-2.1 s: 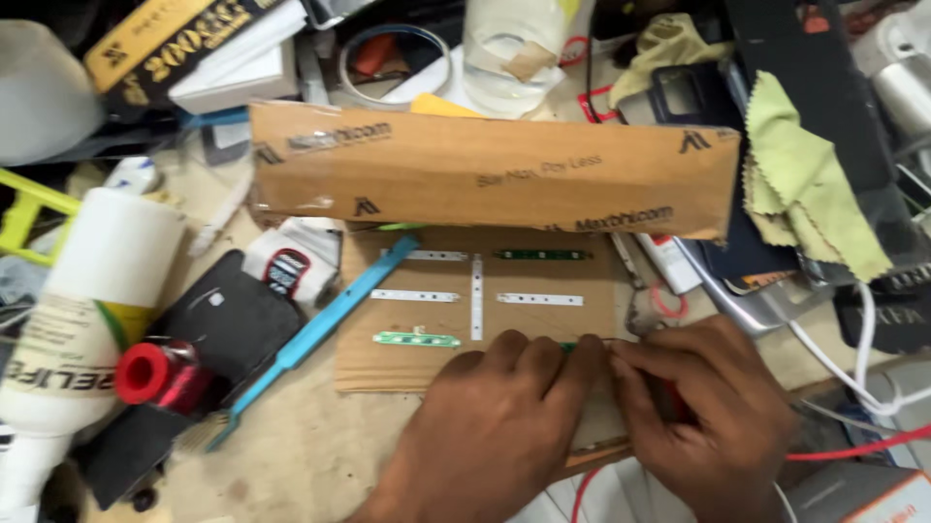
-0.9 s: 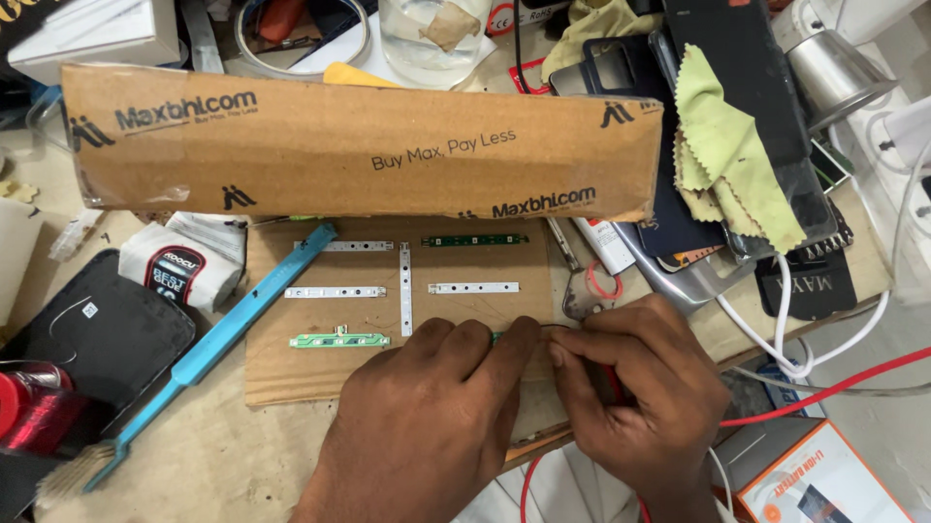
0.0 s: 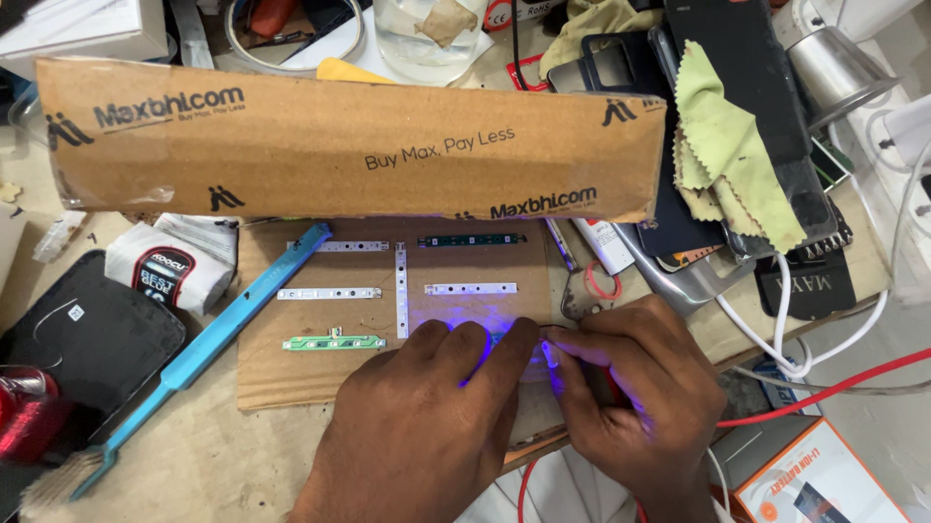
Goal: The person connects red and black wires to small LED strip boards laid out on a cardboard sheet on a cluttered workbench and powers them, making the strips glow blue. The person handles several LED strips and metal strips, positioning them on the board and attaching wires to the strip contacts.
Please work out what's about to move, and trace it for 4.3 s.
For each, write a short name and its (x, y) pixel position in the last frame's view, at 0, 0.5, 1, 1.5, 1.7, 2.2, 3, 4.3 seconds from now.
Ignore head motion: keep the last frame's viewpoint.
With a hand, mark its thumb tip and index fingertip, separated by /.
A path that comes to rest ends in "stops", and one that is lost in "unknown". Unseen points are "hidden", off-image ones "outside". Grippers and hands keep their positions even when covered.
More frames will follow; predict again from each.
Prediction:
red and black power wire: (617, 389) (631, 385) (675, 396) (690, 407) (704, 414) (756, 449) (775, 454) (795, 460)
left hand: (505, 392)/(523, 327) (527, 400)/(540, 342) (566, 411)/(588, 342) (574, 420)/(593, 357) (595, 422)/(607, 358) (560, 430)/(541, 390) (587, 367)/(597, 331) (577, 418)/(586, 376)
right hand: (557, 346)/(568, 332) (578, 343)/(588, 327) (621, 353)/(638, 340) (631, 362)/(648, 355) (667, 355)/(683, 352) (747, 343)/(743, 346) (784, 355)/(776, 353) (791, 368)/(783, 364)

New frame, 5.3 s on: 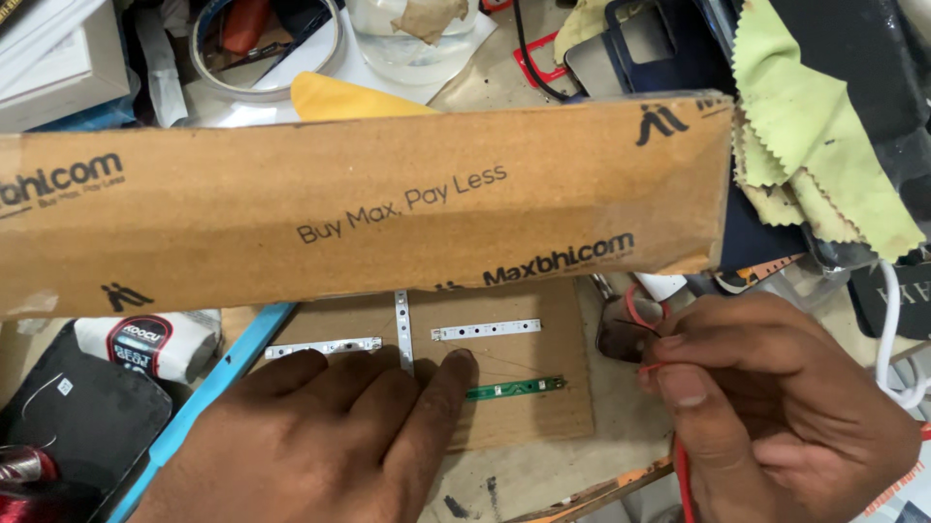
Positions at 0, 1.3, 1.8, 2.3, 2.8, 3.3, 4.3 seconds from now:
red and black power wire: (681, 465) (674, 440) (685, 448) (662, 393) (648, 413) (631, 408) (624, 376)
left hand: (397, 434)/(438, 357) (399, 419)/(423, 352) (410, 418)/(450, 328) (409, 417)/(451, 339) (499, 452)/(518, 401) (497, 422)/(481, 374) (453, 404)/(498, 333)
right hand: (674, 367)/(684, 349) (665, 335)/(677, 327) (675, 339)/(689, 330) (602, 350)/(612, 317) (579, 367)/(598, 344) (568, 359)/(575, 338) (556, 338)/(565, 310)

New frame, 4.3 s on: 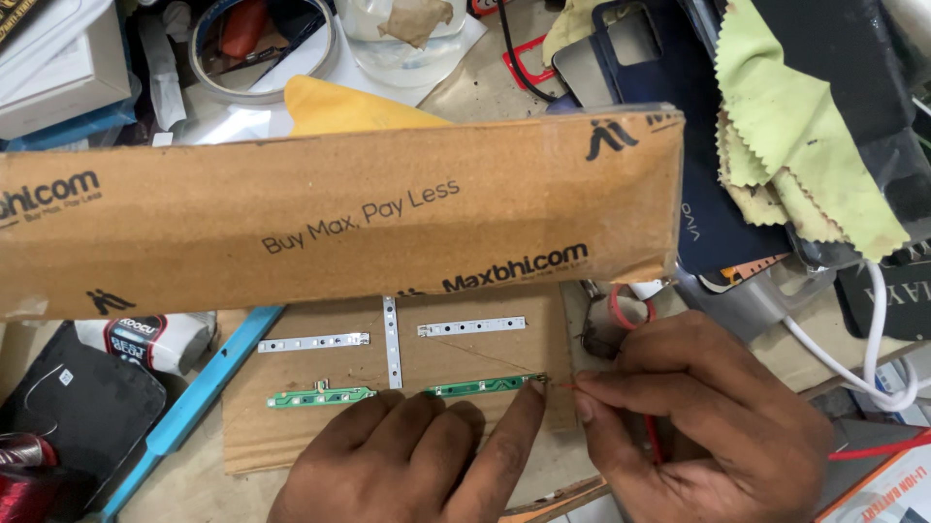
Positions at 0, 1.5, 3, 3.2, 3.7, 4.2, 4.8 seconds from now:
left hand: (478, 452)/(523, 383) (500, 413)/(485, 371) (466, 398)/(458, 297) (469, 394)/(463, 330) (468, 393)/(460, 360) (346, 336)/(342, 290) (503, 479)/(516, 426)

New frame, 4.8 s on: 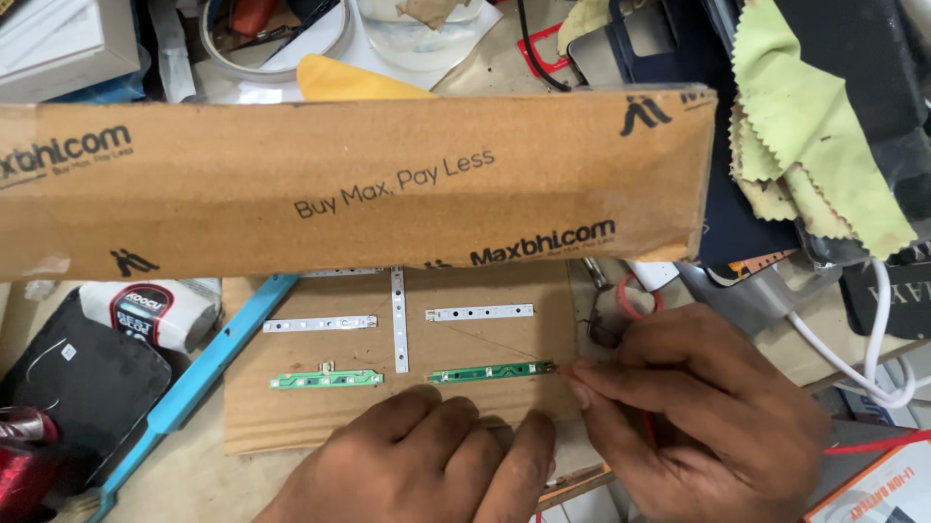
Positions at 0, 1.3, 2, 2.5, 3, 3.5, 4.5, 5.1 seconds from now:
left hand: (507, 462)/(521, 410) (528, 466)/(516, 402) (486, 456)/(523, 375) (498, 459)/(528, 368) (497, 454)/(515, 379) (493, 456)/(527, 367) (495, 454)/(520, 366) (494, 460)/(516, 382)

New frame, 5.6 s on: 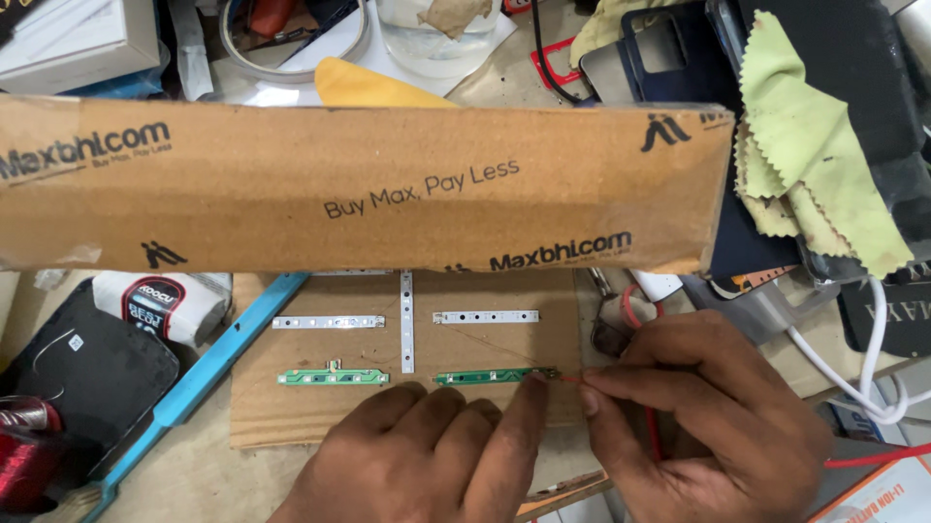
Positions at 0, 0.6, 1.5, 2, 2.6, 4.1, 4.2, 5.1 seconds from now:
red and black power wire: (655, 434) (655, 433) (647, 428) (644, 422) (641, 421) (635, 431) (634, 432) (643, 395)
left hand: (489, 456)/(520, 375) (488, 459)/(529, 374) (484, 466)/(516, 386) (416, 335)/(418, 288) (393, 348)/(392, 319) (396, 361)/(392, 338) (398, 368)/(396, 331) (416, 356)/(423, 315)
right hand: (592, 386)/(602, 359) (598, 380)/(609, 361) (591, 381)/(600, 358) (589, 366)/(607, 348) (589, 369)/(598, 352) (580, 380)/(589, 357) (580, 378)/(590, 356) (597, 361)/(618, 332)

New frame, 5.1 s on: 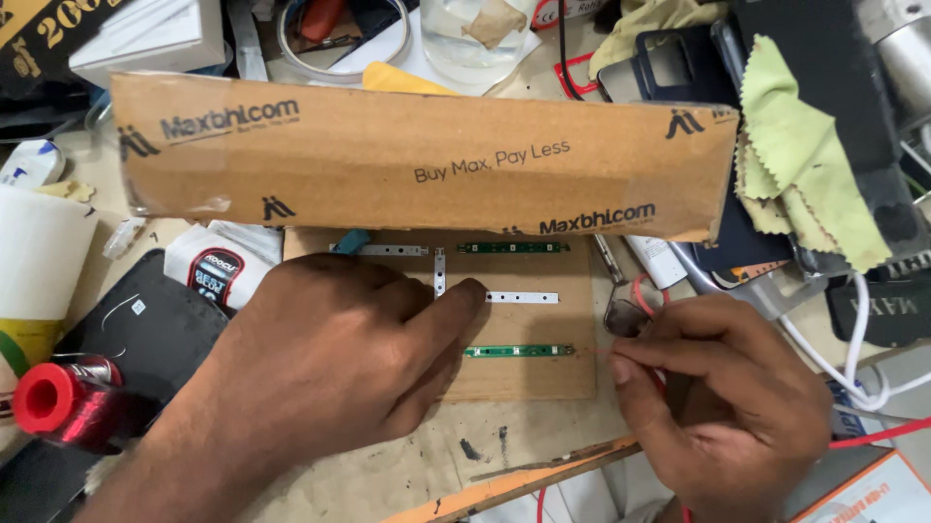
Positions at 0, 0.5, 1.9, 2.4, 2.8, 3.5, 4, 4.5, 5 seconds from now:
red and black power wire: (662, 386) (668, 366) hidden hidden hidden (645, 354) (653, 370) (649, 370) (666, 374)
left hand: (447, 345)/(454, 306) (445, 295)/(427, 277) (373, 504)/(372, 493) (343, 468)/(342, 454) (348, 462)/(346, 447) (565, 382)/(546, 341) (569, 384)/(549, 346) (563, 372)/(556, 323) (561, 364)/(554, 325)
right hand: (617, 355)/(639, 326) (626, 329)/(640, 311) unknown

